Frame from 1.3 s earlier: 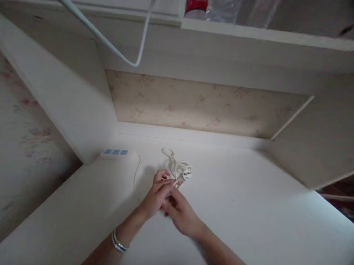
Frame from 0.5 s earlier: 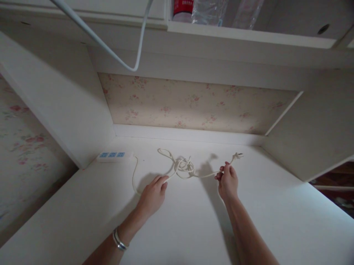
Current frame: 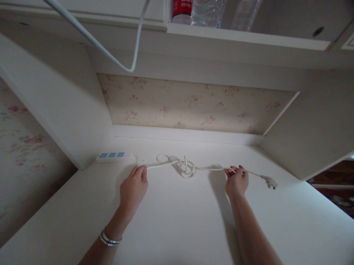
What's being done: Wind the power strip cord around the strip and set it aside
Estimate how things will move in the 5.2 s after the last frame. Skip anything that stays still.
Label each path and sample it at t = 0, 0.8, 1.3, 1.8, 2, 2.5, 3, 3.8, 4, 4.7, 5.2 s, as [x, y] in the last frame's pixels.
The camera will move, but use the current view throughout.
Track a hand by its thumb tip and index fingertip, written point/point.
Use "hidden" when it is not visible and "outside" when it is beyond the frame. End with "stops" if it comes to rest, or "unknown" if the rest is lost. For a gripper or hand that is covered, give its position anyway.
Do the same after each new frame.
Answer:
white power strip with blue sockets and cord: [179, 165] [182, 164] [180, 163] [175, 170] [174, 169] [172, 170] [172, 167] [186, 176] [188, 179] [184, 176] [184, 177]
left hand: [145, 171]/[146, 170] [187, 183]/[188, 171] [176, 164]/[177, 166] [172, 168]/[175, 180] [176, 171]/[175, 178] [171, 169]/[171, 171] [169, 168]/[169, 169] [187, 188]/[191, 185] [187, 189]/[190, 186] [174, 170]/[174, 171] [172, 168]/[171, 169]
right hand: [240, 166]/[240, 167] [215, 163]/[213, 161] [231, 164]/[230, 161] [236, 163]/[235, 162] [232, 162]/[229, 160] [210, 167]/[203, 174] [194, 178]/[199, 189] [193, 176]/[198, 168] [198, 174]/[201, 174] [207, 176]/[198, 174] [198, 179]/[192, 171]

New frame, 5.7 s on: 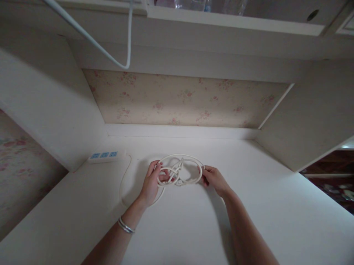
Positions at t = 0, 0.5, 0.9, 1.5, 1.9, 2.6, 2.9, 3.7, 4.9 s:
white power strip with blue sockets and cord: [175, 172] [177, 179] [170, 173] [173, 177] [164, 173] [153, 163] [163, 160] [177, 168] [180, 171]
left hand: [161, 165]/[163, 164] [170, 172]/[174, 173] [148, 168]/[151, 163] [172, 185]/[180, 176] [164, 171]/[163, 171] [151, 158]/[153, 156] [164, 168]/[168, 163] [175, 180]/[178, 171] [180, 187]/[182, 186]
right hand: [199, 168]/[201, 177] [227, 157]/[223, 158] [236, 161]/[240, 159] [222, 159]/[219, 153] [233, 158]/[233, 160] [198, 164]/[197, 166] [199, 164]/[198, 165] [188, 169]/[183, 167] [189, 167]/[185, 169]

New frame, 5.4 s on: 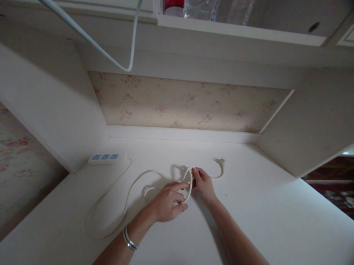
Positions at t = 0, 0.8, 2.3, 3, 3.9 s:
white power strip with blue sockets and cord: [184, 179] [174, 176] [165, 183] [171, 176] [167, 175]
left hand: [187, 208]/[182, 212] [186, 211]/[192, 218] [184, 186]/[188, 193] [166, 189]/[171, 190] [166, 169]/[168, 166]
right hand: [195, 169]/[191, 173] [202, 167]/[199, 169] [185, 177]/[181, 180] [203, 170]/[202, 173] [163, 209]/[165, 214]

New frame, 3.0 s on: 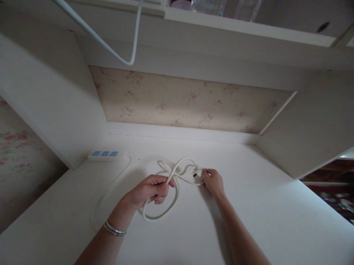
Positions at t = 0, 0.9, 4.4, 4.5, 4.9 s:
white power strip with blue sockets and cord: [172, 174] [168, 173] [175, 157] [177, 155] [113, 152]
left hand: [168, 187]/[173, 188] [167, 167]/[169, 164] [170, 162]/[169, 168] [154, 154]/[158, 155] [108, 157]/[117, 149]
right hand: [204, 170]/[202, 172] [163, 206]/[166, 211] [258, 162]/[259, 159] [233, 167]/[231, 163] [156, 223]/[147, 211]

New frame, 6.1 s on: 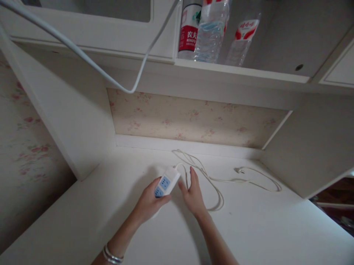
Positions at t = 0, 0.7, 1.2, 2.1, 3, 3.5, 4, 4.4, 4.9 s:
white power strip with blue sockets and cord: [165, 185] [164, 191] [168, 214] [175, 206] [160, 195] [175, 218] [168, 198] [156, 184] [168, 208]
left hand: [170, 196]/[168, 182] [162, 199]/[163, 182] [164, 219]/[173, 204] [170, 216]/[173, 188] [154, 203]/[163, 182] [167, 231]/[179, 206] [166, 206]/[166, 188] [155, 193]/[153, 178] [166, 216]/[171, 200]
right hand: [182, 183]/[191, 168] [170, 206]/[170, 205] [172, 206]/[179, 211] [182, 195]/[182, 200] [175, 201]/[179, 198] [168, 184]/[179, 186] unknown

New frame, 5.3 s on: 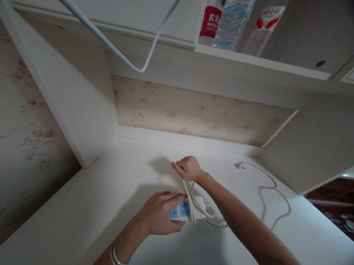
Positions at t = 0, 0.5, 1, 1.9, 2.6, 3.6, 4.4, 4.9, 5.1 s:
white power strip with blue sockets and cord: [184, 210] [176, 190] [164, 175] [162, 174] [176, 193] [174, 187] [174, 188] [182, 203] [187, 212]
left hand: [180, 222]/[187, 199] [175, 200]/[174, 182] [166, 180]/[163, 167] [163, 181]/[159, 165] [174, 200]/[176, 186] [176, 193]/[172, 182] [172, 197]/[175, 184] [176, 213]/[186, 200] [180, 224]/[191, 212]
right hand: [172, 164]/[180, 172] [178, 175]/[180, 181] [176, 186]/[181, 188] [202, 184]/[202, 185] [172, 172]/[181, 165] unknown

